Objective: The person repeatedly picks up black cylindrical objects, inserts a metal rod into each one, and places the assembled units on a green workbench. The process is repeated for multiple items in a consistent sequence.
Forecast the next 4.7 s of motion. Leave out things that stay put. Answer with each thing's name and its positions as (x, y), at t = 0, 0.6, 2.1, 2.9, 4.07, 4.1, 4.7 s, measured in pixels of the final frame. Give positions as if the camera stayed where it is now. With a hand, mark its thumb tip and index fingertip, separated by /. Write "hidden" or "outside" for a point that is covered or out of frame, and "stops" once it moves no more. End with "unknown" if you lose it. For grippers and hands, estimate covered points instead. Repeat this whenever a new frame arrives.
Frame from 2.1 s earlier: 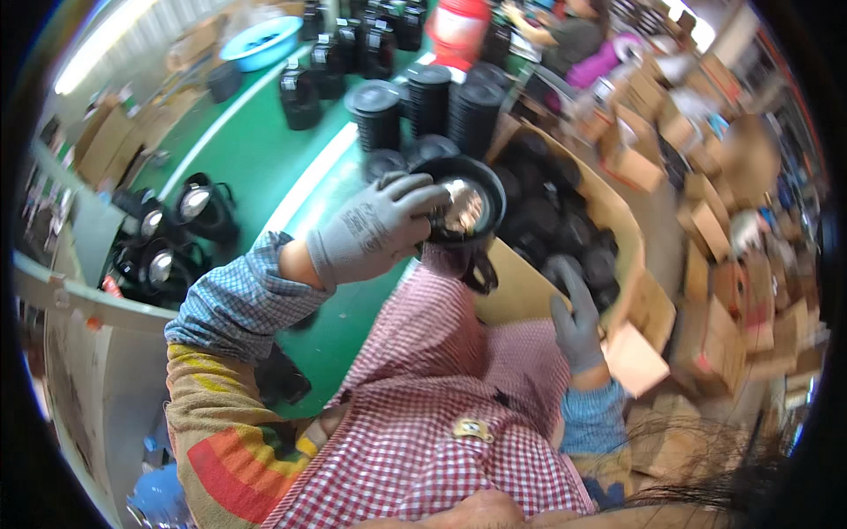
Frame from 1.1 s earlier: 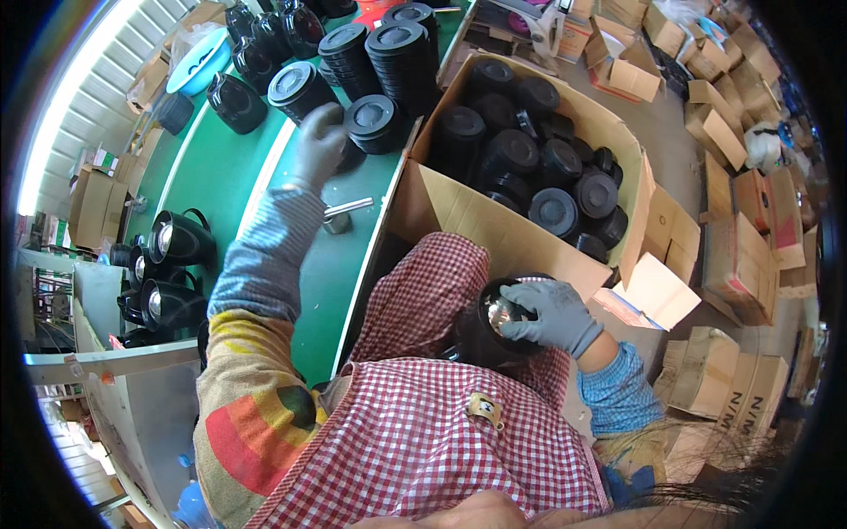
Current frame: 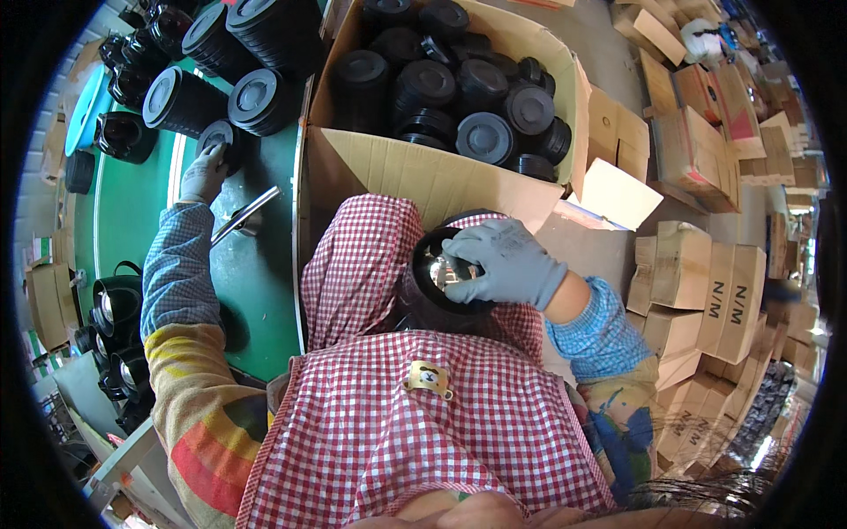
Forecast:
black thermos jug with silver liner: (445, 280) (459, 290) (457, 311) (462, 308) (456, 305) (456, 305) (426, 262)
round black screw-on base cap: (216, 139) (324, 155) (463, 279) (460, 273) (459, 267) (460, 259) (488, 140)
left hand: (229, 171)/(222, 138) (280, 205)/(293, 168) (452, 287)/(465, 267) (439, 236)/(465, 235) (444, 263)/(452, 224) (446, 256)/(450, 213) (389, 299)/(390, 263)
right hand: (450, 296)/(449, 245) (532, 195)/(533, 149) (493, 275)/(467, 271) (509, 287)/(482, 229) (489, 269)/(468, 242) (488, 264)/(468, 242) (525, 147)/(532, 128)

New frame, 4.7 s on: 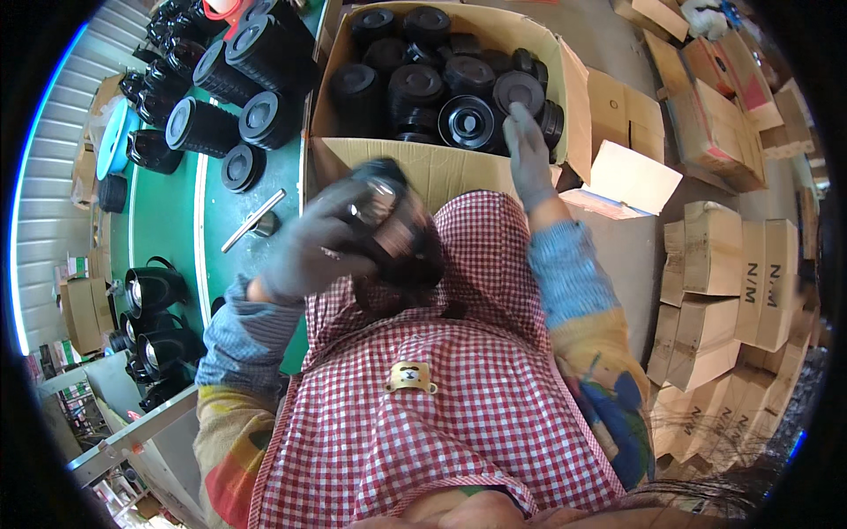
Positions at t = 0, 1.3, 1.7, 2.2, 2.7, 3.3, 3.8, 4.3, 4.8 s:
black thermos jug with silver liner: (394, 231) (383, 314) (390, 320) (411, 264) (426, 255) (404, 274) stops
round black screw-on base cap: (467, 123) (467, 123) (467, 123) (467, 123) (467, 123) (426, 203) (425, 252) stops
left hand: (368, 271)/(366, 237) (299, 258)/(344, 246) (299, 265)/(345, 251) (374, 290)/(388, 260) (434, 247)/(430, 243) (411, 217)/(423, 180) (409, 225)/(433, 229) (413, 247)/(427, 226) (401, 240)/(420, 205)
right hand: (501, 123)/(513, 107) (420, 379)/(444, 269) (419, 380)/(435, 289) (502, 205)/(517, 160) (482, 117)/(495, 105) (478, 205)/(453, 173) (453, 241)/(443, 249) (444, 230)/(448, 246) (459, 220)/(444, 205)

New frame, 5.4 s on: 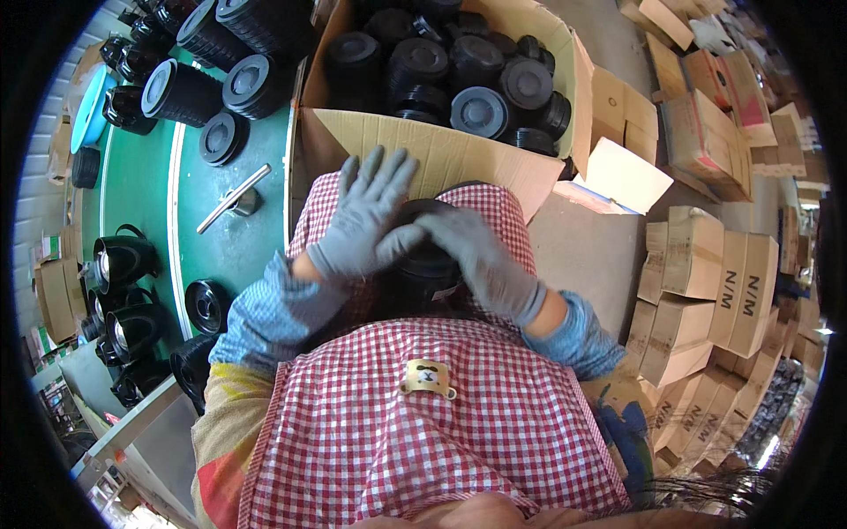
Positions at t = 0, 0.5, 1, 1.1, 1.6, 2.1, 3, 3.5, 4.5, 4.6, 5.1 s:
black thermos jug with silver liner: (426, 280) (426, 280) (417, 272) (415, 274) (408, 284) (427, 271) stops
metal T-handle socket wrench: (238, 200) (238, 200) (238, 200) (238, 200) (238, 200) (238, 200) (434, 212) (434, 223) (427, 201) (434, 203) (423, 226)
left hand: (424, 248)/(410, 163) (409, 210)/(401, 162) (457, 203)/(456, 195) (469, 200)/(460, 194) (471, 218)/(477, 211) (344, 157)/(342, 136) (404, 214)/(408, 196) (417, 194)/(413, 208) (498, 292)/(482, 271) (479, 307)/(464, 287) (384, 221)/(388, 179)
right hand: (448, 255)/(436, 219) (449, 317)/(420, 233) (426, 282)/(389, 220) (387, 314)/(348, 272) (428, 287)/(399, 248) (446, 239)/(428, 170) (464, 218)/(449, 182) (456, 228)/(428, 155) (413, 164)/(405, 195) (429, 174)/(426, 198) (448, 232)/(435, 195)

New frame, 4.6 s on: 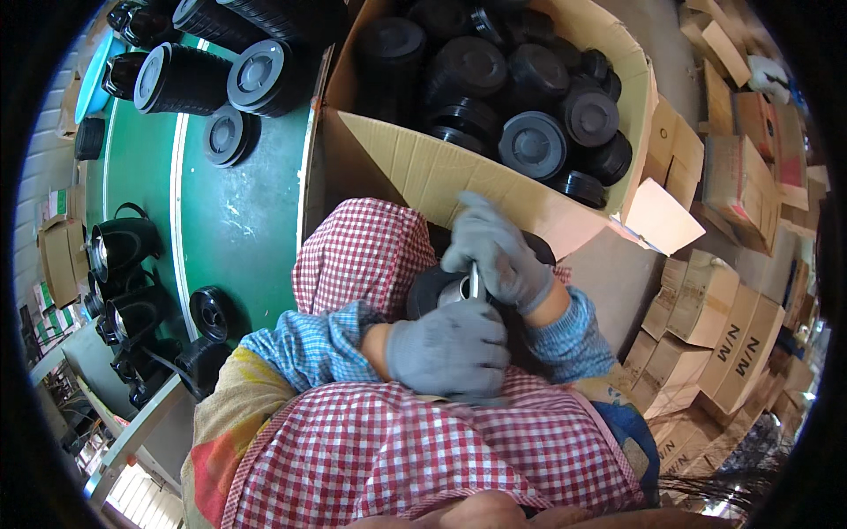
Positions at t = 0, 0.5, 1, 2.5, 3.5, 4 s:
black thermos jug with silver liner: (430, 304) (430, 304) (430, 304) (430, 304) (473, 265) (419, 217)
round black screw-on base cap: (442, 291) (442, 291) (442, 291) (442, 291) (514, 243) (486, 177)
metal T-handle socket wrench: (470, 286) (452, 291) (461, 273) (368, 317) (254, 234) (234, 187)
left hand: (495, 406)/(485, 383) (415, 329)/(422, 261) (451, 306)/(442, 277) (423, 254)/(458, 241) (231, 210)/(249, 221) (189, 195)/(189, 192)
right hand: (471, 261)/(460, 266) (478, 304)/(470, 254) (477, 299)/(468, 256) (469, 338)/(447, 302) (495, 319)/(527, 237) (453, 311)/(504, 161)

